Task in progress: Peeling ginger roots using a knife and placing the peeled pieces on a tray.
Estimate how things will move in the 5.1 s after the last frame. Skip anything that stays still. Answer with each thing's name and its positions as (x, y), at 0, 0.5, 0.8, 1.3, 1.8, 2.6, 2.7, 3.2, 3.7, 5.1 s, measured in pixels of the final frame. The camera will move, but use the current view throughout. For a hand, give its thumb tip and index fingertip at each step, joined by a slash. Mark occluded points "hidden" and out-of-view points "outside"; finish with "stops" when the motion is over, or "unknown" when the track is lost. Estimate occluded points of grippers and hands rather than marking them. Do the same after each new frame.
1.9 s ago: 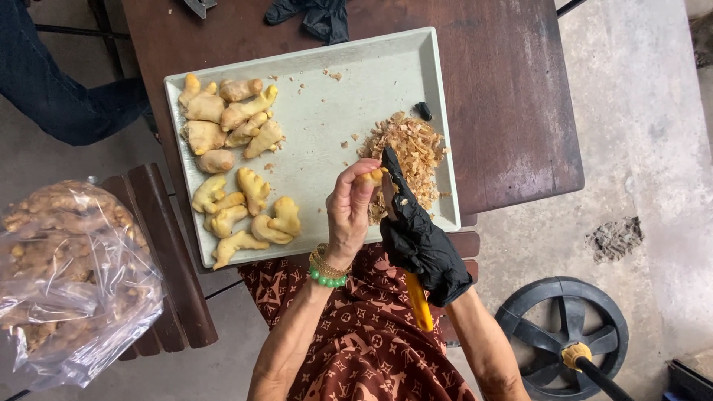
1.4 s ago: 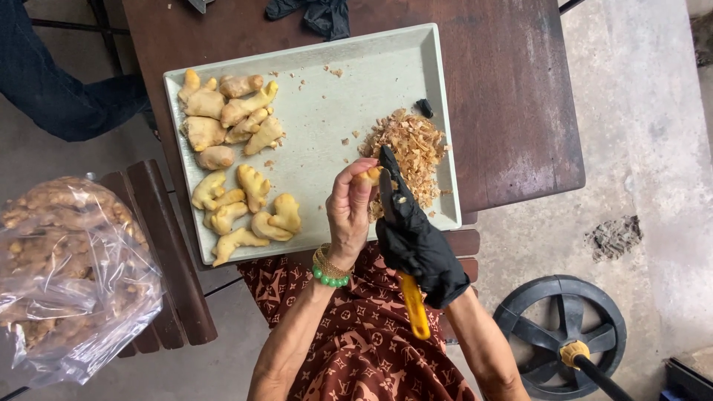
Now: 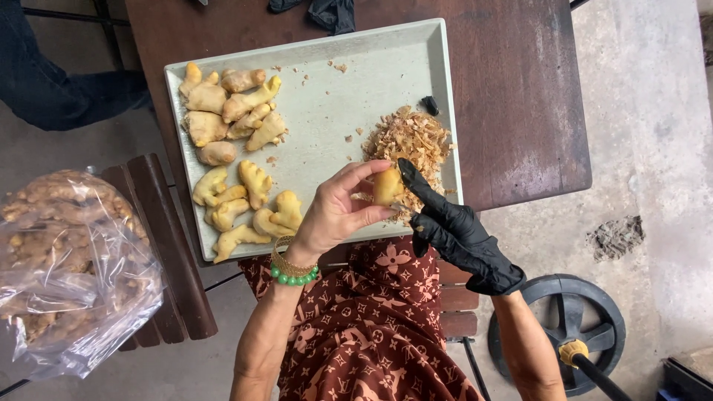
small peeled ginger piece: (387, 186) (383, 188) (385, 189) (386, 186) (382, 189) (378, 197) (379, 197) (379, 187) (378, 191) (373, 178)
knife with yellow handle: (429, 219) (426, 218) (420, 218) (410, 217) (412, 221) (409, 219) (410, 219) (419, 205) (412, 214) (414, 210)
left hand: (395, 214)/(392, 162) (391, 215)/(390, 167) (377, 202)/(389, 164) (381, 203)/(388, 163) (383, 207)/(384, 167) (370, 198)/(385, 166) (370, 198)/(385, 166) (357, 183)/(385, 163) (383, 214)/(389, 173) (372, 195)/(375, 168)
right hand: (414, 220)/(404, 185) (415, 223)/(407, 197) (419, 214)/(406, 185) (401, 223)/(392, 186) (394, 218)/(388, 188) (395, 217)/(389, 187) (401, 217)/(394, 185) (408, 207)/(403, 172) (405, 218)/(400, 191) (413, 198)/(409, 164)

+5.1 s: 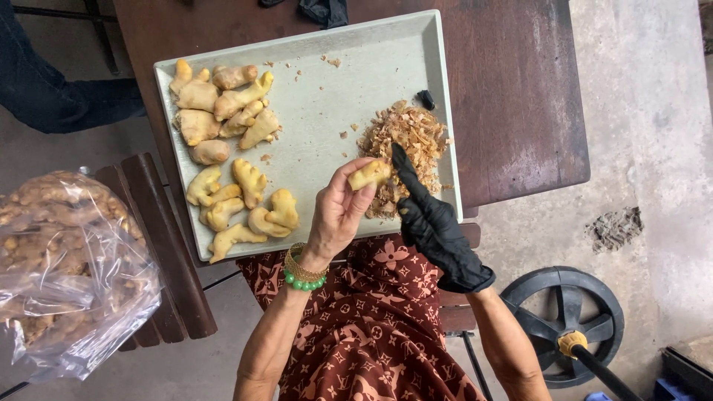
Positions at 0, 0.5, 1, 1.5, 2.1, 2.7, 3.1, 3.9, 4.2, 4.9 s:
knife with yellow handle: (410, 207) (399, 207) (400, 207) (419, 201) (415, 210) (410, 218) (406, 220) (407, 224) (406, 226) (399, 225)
left hand: (368, 192)/(371, 165) (372, 190)/(367, 165) (373, 193)/(368, 168) (361, 184)/(356, 158) (359, 183)/(357, 149) (357, 180)/(359, 154) (360, 183)/(359, 156) (359, 187)/(361, 161) (359, 190)/(360, 164) (360, 197)/(355, 169)
right hand: (409, 195)/(405, 160) (383, 202)/(384, 175) (384, 198)/(379, 165) (406, 185)/(398, 155) (392, 216)/(389, 179) (391, 223)/(389, 192) (379, 218)/(380, 181) (388, 226)/(386, 197) (386, 229)/(383, 195) (375, 218)/(378, 184)

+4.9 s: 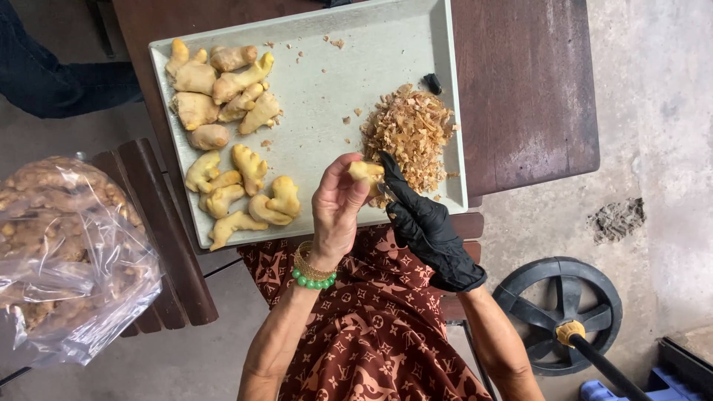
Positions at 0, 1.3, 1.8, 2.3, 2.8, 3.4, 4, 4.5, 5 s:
small peeled ginger piece: (365, 173) (362, 173) (367, 165) (375, 167) (367, 168) (361, 168) (353, 169) stops
knife with yellow handle: (404, 213) (407, 216) (407, 204) (410, 206) (398, 206) (391, 205) (391, 197) (398, 203) (387, 204)
left hand: (364, 184)/(358, 155) (357, 182)/(350, 157) (352, 167)/(356, 134) (363, 165)/(371, 139) (357, 164)/(364, 144) (350, 162)/(365, 145) (340, 167)/(347, 144) (351, 169)/(355, 143) (350, 176)/(347, 149)
right hand: (380, 206)/(383, 171) (403, 193)/(393, 162) (398, 201)/(393, 161) (395, 209)/(385, 171) (385, 202)/(384, 170) (378, 197)/(377, 169) (368, 206)/(367, 158) (376, 212)/(370, 177) (363, 200)/(354, 165)

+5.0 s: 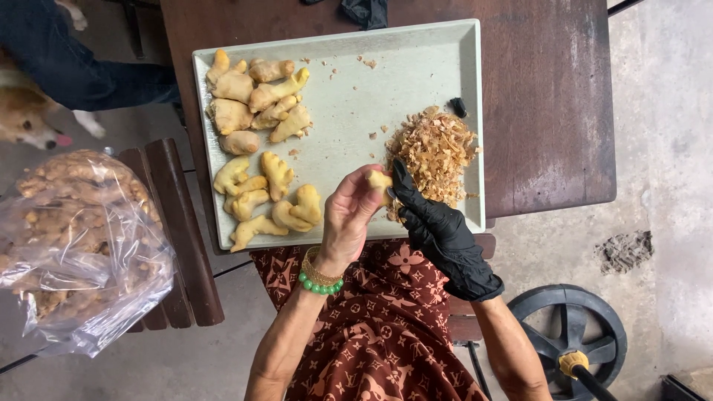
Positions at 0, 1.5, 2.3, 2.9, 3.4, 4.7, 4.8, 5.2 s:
small peeled ginger piece: (380, 184) (366, 175) (371, 180) (377, 176) (379, 181) (393, 194) stops
knife with yellow handle: (417, 219) (401, 215) (417, 223) (421, 206) (419, 217) (454, 245) (453, 245) (457, 270)
left hand: (379, 190)/(378, 164) (366, 183)/(365, 159) (373, 182)/(375, 163) (366, 174)/(374, 147) (373, 176)/(380, 148) (390, 189)/(391, 165) (391, 190)/(391, 166) (386, 186)/(393, 166)
right hand: (393, 214)/(387, 180) (380, 214)/(379, 182) (400, 217)/(390, 182) (405, 214)/(399, 170) (400, 227)/(387, 183) (434, 225)/(428, 182) (435, 226)/(432, 182) (430, 226)/(425, 177)

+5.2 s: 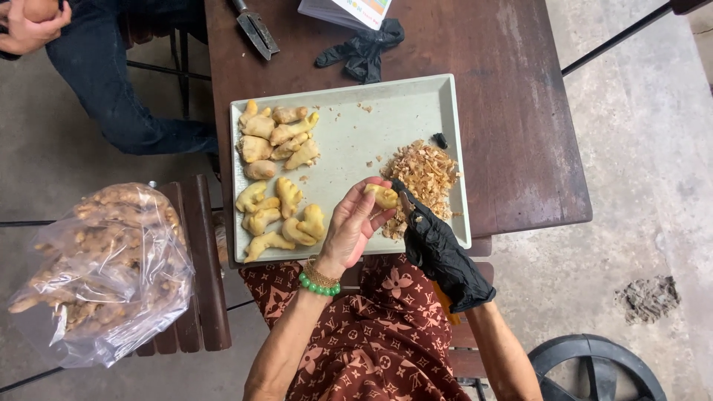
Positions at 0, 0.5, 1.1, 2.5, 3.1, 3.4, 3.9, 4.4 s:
small peeled ginger piece: (381, 196) (375, 188) (362, 192) (367, 185) stops
knife with yellow handle: (424, 252) (409, 232) (401, 235) (399, 217) (397, 216) (396, 213) (393, 205) (428, 198)
left hand: (372, 192)/(379, 179) (378, 194)/(376, 181) (380, 200)/(373, 184) (379, 193)/(377, 179) (376, 192)/(376, 179) (371, 186)/(371, 175) (370, 186)/(367, 175) (353, 179)/(366, 160)
right hand: (400, 213)/(398, 177) (389, 224)/(386, 198) (389, 225)/(385, 192) (384, 201)/(383, 177) (380, 211)/(375, 186) (384, 207)/(383, 186) (382, 190)/(381, 164) (416, 176)/(418, 154)

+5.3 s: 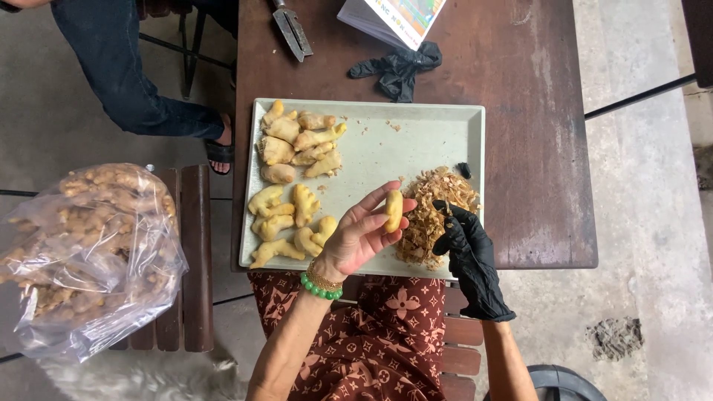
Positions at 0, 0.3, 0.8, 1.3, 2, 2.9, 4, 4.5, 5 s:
small peeled ginger piece: (393, 209) (389, 213) (381, 208) (334, 201) (302, 202) (290, 217) stops
knife with yellow handle: (456, 232) (455, 232) (459, 237) (472, 255) (466, 263) (450, 261) (429, 243) (476, 226) (490, 241)
left hand: (385, 217)/(396, 185) (384, 222)/(397, 191) (377, 226)/(392, 195) (336, 212)/(334, 180) (310, 218)/(300, 186) (387, 271)/(387, 237) (400, 291)/(413, 267) (441, 274)/(446, 257) (451, 245)/(455, 217)
right hand: (451, 220)/(446, 207) (454, 221)/(446, 208) (454, 222)/(448, 209) (450, 225)/(444, 212) (455, 223)/(440, 209) (451, 212)/(439, 202) (459, 214)/(473, 219) unknown

